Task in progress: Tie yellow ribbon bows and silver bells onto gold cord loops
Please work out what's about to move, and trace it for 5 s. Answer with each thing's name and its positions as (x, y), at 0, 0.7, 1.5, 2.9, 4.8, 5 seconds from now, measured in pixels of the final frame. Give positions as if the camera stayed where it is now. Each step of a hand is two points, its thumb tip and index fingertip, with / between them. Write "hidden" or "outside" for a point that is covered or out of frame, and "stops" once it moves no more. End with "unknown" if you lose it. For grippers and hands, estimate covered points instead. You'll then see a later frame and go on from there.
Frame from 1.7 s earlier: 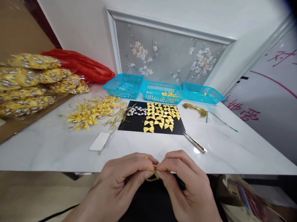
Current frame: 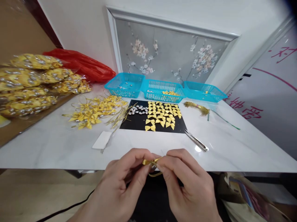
yellow ribbon bow with silver bell and gold cord loop: (152, 162) (155, 163) (153, 164) (151, 160) (148, 153) (149, 155)
left hand: (146, 165)/(153, 162) (146, 164)/(154, 166) (149, 165)/(155, 167) (146, 158)/(147, 138) (149, 155)/(146, 156) (149, 154)/(148, 158)
right hand: (166, 162)/(156, 167) (167, 163)/(158, 170) (167, 164)/(155, 167) (157, 159)/(150, 163) unknown

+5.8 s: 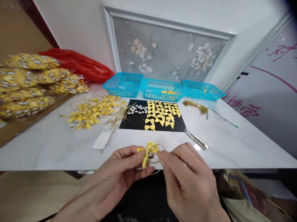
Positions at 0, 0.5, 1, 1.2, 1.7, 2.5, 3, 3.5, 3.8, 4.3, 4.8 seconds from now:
yellow ribbon bow with silver bell and gold cord loop: (149, 152) (150, 156) (149, 158) (150, 158) (149, 160) (148, 161) (148, 162) (149, 163) (147, 157) (145, 151) (144, 152)
left hand: (150, 154)/(146, 152) (149, 160)/(148, 155) (149, 163)/(148, 157) (148, 161)/(148, 159) (148, 164)/(145, 159) (148, 163)/(145, 159) (152, 161)/(148, 166) (150, 162)/(145, 162) (148, 155)/(147, 160) (139, 157)/(143, 156) (139, 156)/(141, 158)
right hand: (169, 159)/(156, 156) (170, 156)/(156, 157) (167, 157)/(155, 162) (169, 159)/(156, 160) (166, 161)/(154, 163) (166, 163)/(153, 162) (160, 161)/(153, 166) (161, 160)/(153, 165) (161, 162)/(156, 163) (147, 165)/(149, 178) (148, 169)/(144, 178)

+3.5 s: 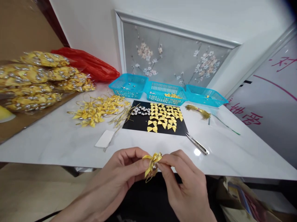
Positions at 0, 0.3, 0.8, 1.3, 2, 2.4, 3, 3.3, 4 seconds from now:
yellow ribbon bow with silver bell and gold cord loop: (153, 163) (152, 157) (149, 151) (149, 152) (146, 149) (147, 151) (147, 158) stops
left hand: (155, 162)/(150, 162) (153, 156)/(151, 160) (144, 157)/(148, 156) (144, 155)/(146, 157) (136, 155)/(142, 153) (141, 156)/(145, 155) (148, 154)/(146, 162) (149, 157)/(143, 165) (148, 158)/(144, 161)
right hand: (165, 161)/(157, 165) (166, 163)/(161, 164) (153, 164)/(153, 178) (154, 169)/(149, 177) (149, 168)/(147, 182) (143, 175)/(136, 181) (158, 158)/(148, 160) (156, 158)/(150, 164) (161, 160)/(147, 158)

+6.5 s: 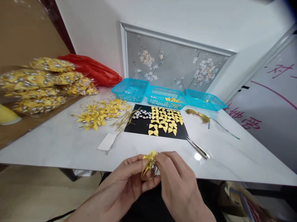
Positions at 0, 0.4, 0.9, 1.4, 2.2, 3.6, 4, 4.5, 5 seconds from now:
left hand: (151, 162)/(149, 162) (151, 162)/(149, 161) (151, 164)/(148, 162) (147, 164)/(144, 161) (138, 174)/(137, 163) (139, 174)/(138, 166) (136, 174)/(137, 164) (141, 176)/(138, 165) (151, 159)/(150, 157)
right hand: (163, 164)/(151, 163) (163, 166)/(150, 159) (161, 166)/(150, 160) (163, 165)/(152, 161) (163, 166)/(153, 166) (166, 167)/(153, 167) (166, 167)/(153, 166) (164, 168)/(153, 168) (164, 168)/(156, 168)

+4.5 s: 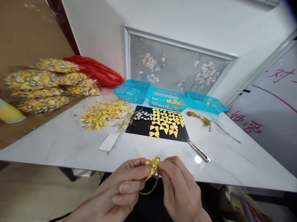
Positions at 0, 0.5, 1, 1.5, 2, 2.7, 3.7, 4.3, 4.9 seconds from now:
yellow ribbon bow with silver bell and gold cord loop: (154, 167) (154, 166) (155, 162) (155, 166) (152, 166) (150, 161) (150, 164) (152, 161) (153, 162)
left hand: (142, 177)/(140, 166) (153, 160)/(151, 158) (156, 164)/(152, 170) (159, 170)/(154, 177) (154, 168)/(150, 178) (144, 166)/(152, 176) (149, 162)/(152, 158) (149, 162)/(151, 163) (155, 164)/(154, 161)
right hand: (165, 169)/(154, 169) (165, 169)/(158, 169) (162, 168)/(157, 167) (166, 165)/(161, 166) (163, 162)/(157, 167) (162, 168)/(149, 167) (162, 163)/(155, 173) (163, 162)/(157, 169) (163, 165)/(156, 171)

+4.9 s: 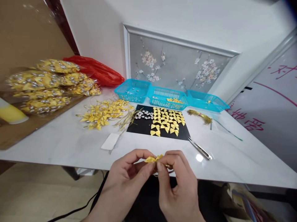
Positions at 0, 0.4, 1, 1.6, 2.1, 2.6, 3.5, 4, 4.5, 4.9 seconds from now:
yellow ribbon bow with silver bell and gold cord loop: (155, 160) (151, 158) (151, 160) (152, 161) (157, 166) (157, 166) (154, 164) (164, 172) (162, 169) (162, 169)
left hand: (156, 162)/(155, 159) (157, 162)/(152, 159) (154, 160)/(152, 159) (154, 161)/(153, 160) (158, 162)/(157, 162) (159, 162)/(158, 159) (167, 165)/(157, 181) (168, 170)/(166, 172) (167, 172)/(164, 171) (162, 168)/(166, 172)
right hand: (165, 163)/(158, 169) (162, 162)/(151, 161) (174, 164)/(167, 174) (194, 168)/(193, 172) (220, 157)/(227, 169) (223, 155)/(224, 159) (170, 136)/(168, 142) (204, 109)/(211, 114) (188, 154)/(183, 165) (171, 166)/(171, 171)

